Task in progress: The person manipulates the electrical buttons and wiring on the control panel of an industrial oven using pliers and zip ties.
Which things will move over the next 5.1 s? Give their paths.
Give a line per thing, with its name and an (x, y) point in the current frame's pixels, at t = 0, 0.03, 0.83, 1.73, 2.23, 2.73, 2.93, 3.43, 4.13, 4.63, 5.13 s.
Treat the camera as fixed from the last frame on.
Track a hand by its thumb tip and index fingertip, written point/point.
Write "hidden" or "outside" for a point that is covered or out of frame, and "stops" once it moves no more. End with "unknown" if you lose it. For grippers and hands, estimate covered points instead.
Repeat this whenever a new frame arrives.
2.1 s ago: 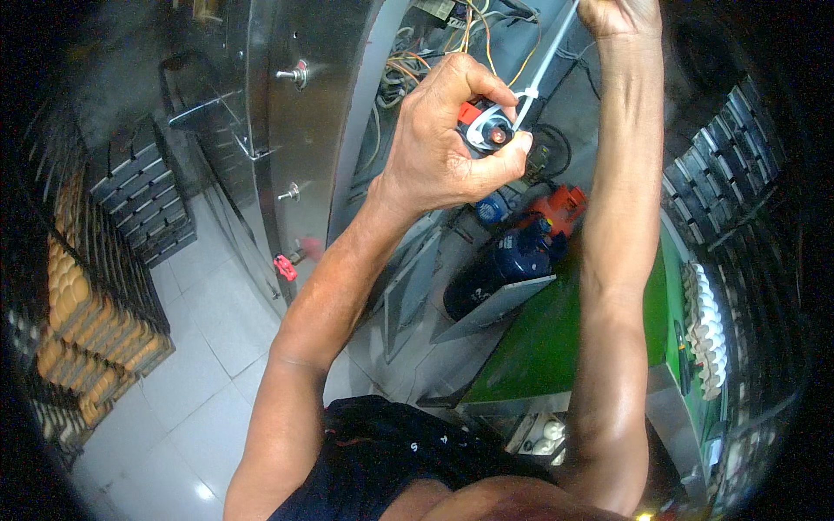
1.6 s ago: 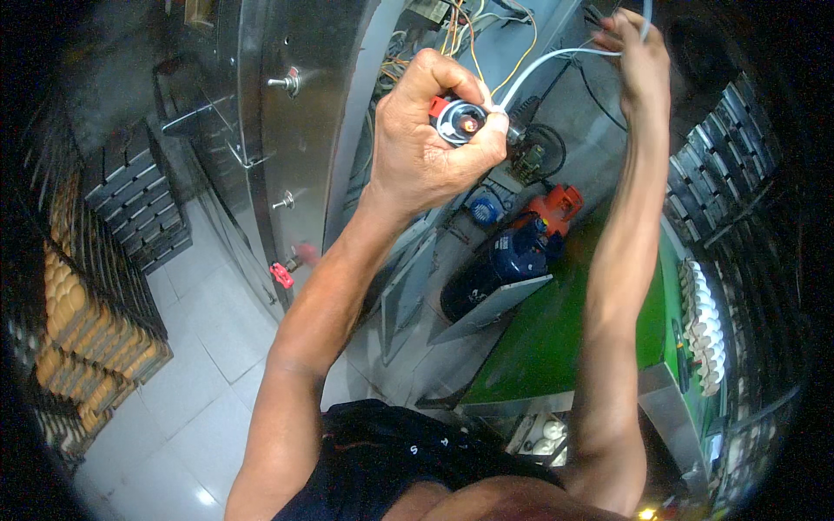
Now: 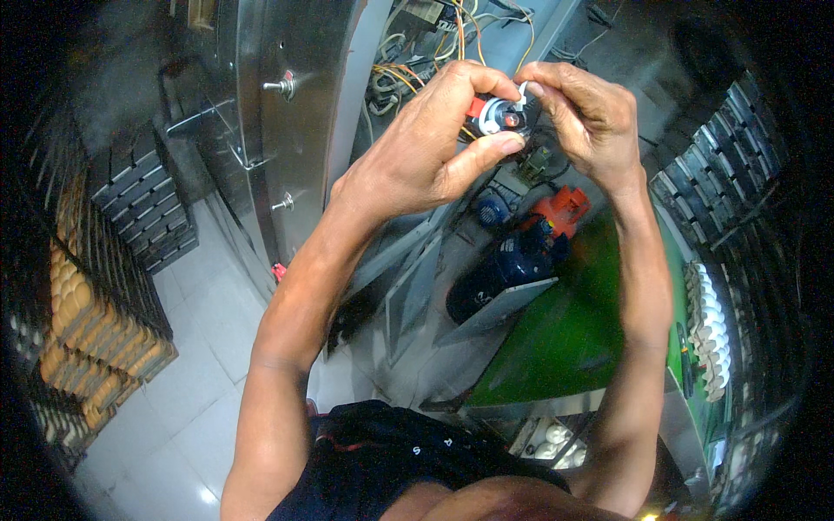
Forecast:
black and red wired push-button switch: (499, 117) (496, 115) (481, 136) (460, 138) (455, 134) (455, 138) (437, 123) (440, 125) (444, 127) (450, 123) (430, 128)
long white zip tie: (524, 92) (523, 91) (516, 109) (541, 89) (494, 118) (486, 108) (488, 109) (477, 104) (470, 100) (497, 120) (530, 107)
left hand: (507, 141)/(508, 92) (505, 139)/(505, 89) (494, 163)/(493, 107) (491, 136)/(469, 113) (491, 135)/(468, 118) (487, 144)/(466, 127) (475, 124)/(455, 113) (424, 67)/(447, 108) (440, 72)/(449, 109) (489, 122)/(461, 113) (472, 111)/(447, 116)
right hand: (535, 90)/(526, 75) (536, 92)/(528, 77) (533, 105)/(531, 91) (513, 106)/(508, 102) (567, 35)/(565, 74) (542, 8)/(556, 59) (560, 48)/(565, 94) (546, 16)/(556, 69) (539, 17)/(542, 66) (582, 94)/(570, 138) (560, 130)/(543, 176)

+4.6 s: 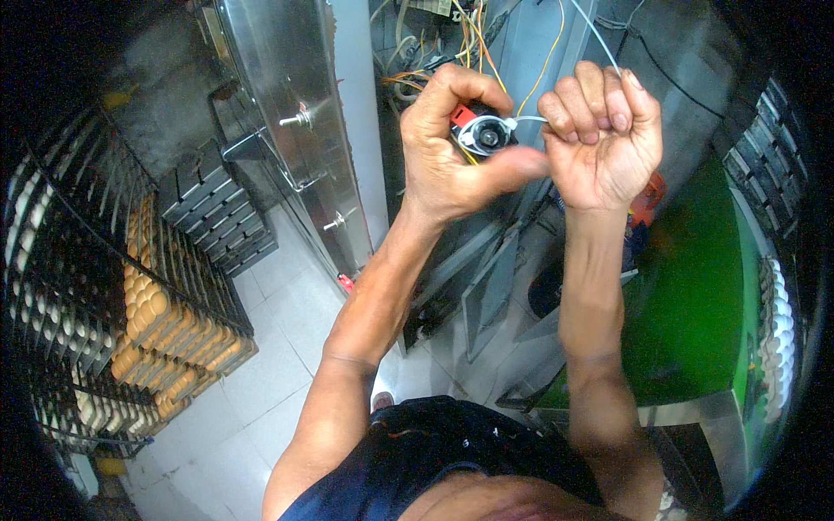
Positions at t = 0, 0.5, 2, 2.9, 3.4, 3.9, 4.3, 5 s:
black and red wired push-button switch: (482, 132) (465, 138) (491, 144) (482, 142) (519, 128) (556, 105) (554, 105) (550, 112)
long white zip tie: (537, 120) (572, 99) (626, 136) (594, 164) (624, 147) (611, 99) (610, 99) (616, 109)
left hand: (524, 127)/(496, 116) (509, 113)/(480, 123) (511, 162)/(499, 110) (475, 157)/(470, 99) (474, 143)/(471, 104) (501, 127)/(503, 91) (504, 126)/(507, 104) (499, 127)/(492, 116)
right hand: (630, 75)/(625, 130) (611, 123)/(599, 179) (513, 169)/(528, 94) (490, 173)/(499, 113) (523, 162)/(533, 92) (579, 130)/(555, 69) (577, 129)/(554, 66) (576, 138)/(554, 73)

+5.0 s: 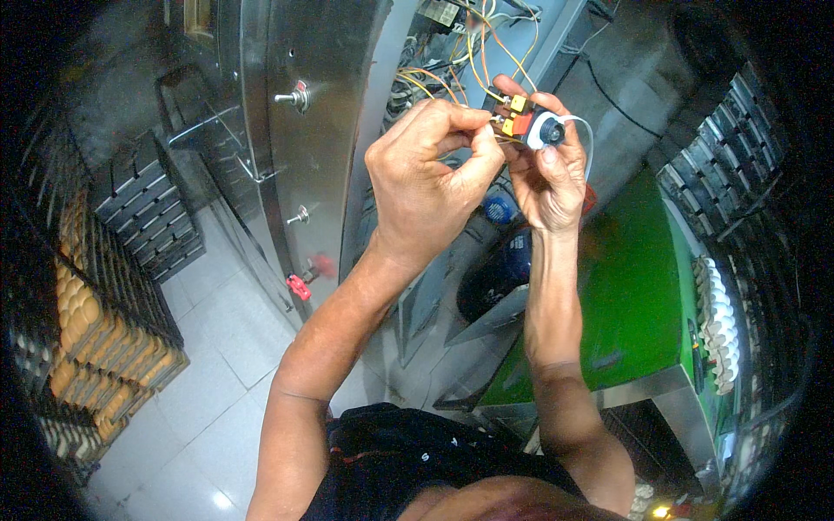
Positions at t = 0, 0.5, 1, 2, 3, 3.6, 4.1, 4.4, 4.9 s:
black and red wired push-button switch: (532, 125) (538, 126) (516, 127) (516, 125) (517, 90) (512, 102) (515, 103) (509, 107) (497, 52)
long white zip tie: (588, 128) (601, 131) (608, 150) (617, 151) (693, 151) (662, 160) (631, 145) (645, 160) (654, 105)
left hand: (483, 133)/(480, 122) (485, 148)/(497, 93) (504, 157)/(500, 87) (490, 125)/(501, 101) (493, 115)/(499, 68) (473, 121)/(489, 78) (474, 124)/(487, 86) (470, 121)/(493, 83) (420, 133)/(437, 89)
right hand: (551, 148)/(536, 92) (548, 145)/(539, 91) (512, 149)/(520, 93) (503, 145)/(512, 98) (511, 117)/(528, 61) (491, 125)/(506, 75) (495, 132)/(500, 78) (487, 127)/(500, 78) (482, 84)/(500, 26)

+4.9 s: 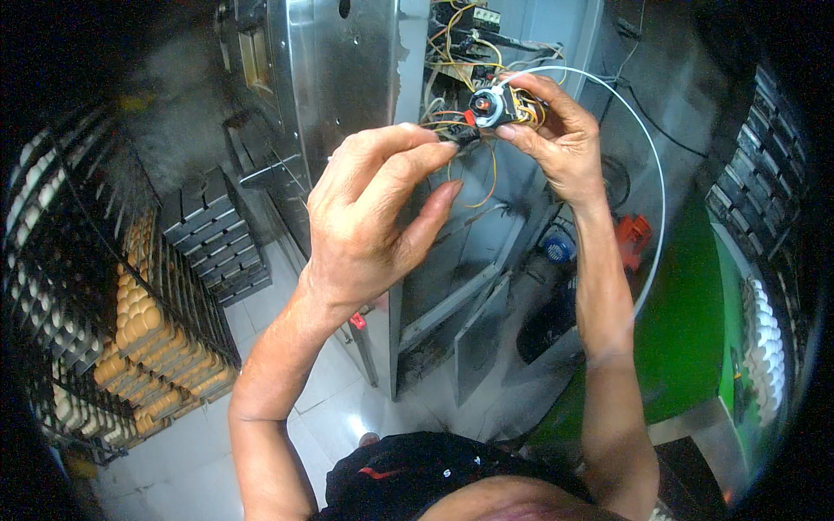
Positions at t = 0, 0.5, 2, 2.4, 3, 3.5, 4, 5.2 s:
black and red wired push-button switch: (500, 107) (501, 123) (452, 176) (452, 176) (452, 176) (452, 176) (478, 173) (501, 166)
long white zip tie: (642, 129) (635, 149) (540, 275) (540, 275) (540, 275) (540, 275) (567, 224) (584, 201)
black and yellow cutting pliers: (738, 384) (738, 384) (738, 384) (738, 384) (738, 384) (745, 371) (551, 305) (560, 245)
left hand: (442, 185)/(446, 150) (479, 201)/(475, 129) outside (434, 507)/(459, 497) (451, 436)/(464, 409) (423, 199)/(467, 177) (464, 161)/(486, 148) (510, 178)/(500, 153)
right hand: (501, 134)/(508, 78) (495, 148)/(507, 94) (443, 379)/(479, 352) (504, 490)/(513, 480) (741, 378)/(745, 391) (749, 376)/(738, 380) (538, 334)/(531, 347) (545, 268)/(549, 288)

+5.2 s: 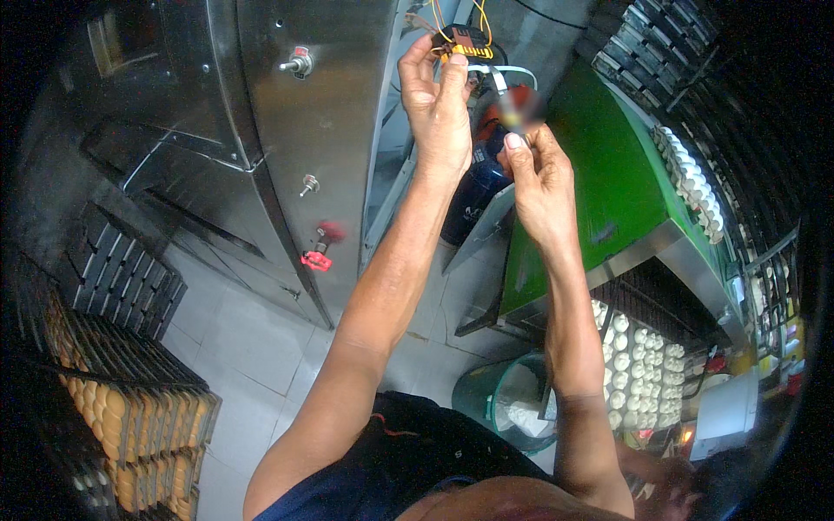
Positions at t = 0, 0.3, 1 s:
long white zip tie: (528, 73) (524, 73) (541, 59)
right hand: (508, 136)/(512, 154) (505, 138)/(517, 151) (505, 129)/(527, 123)

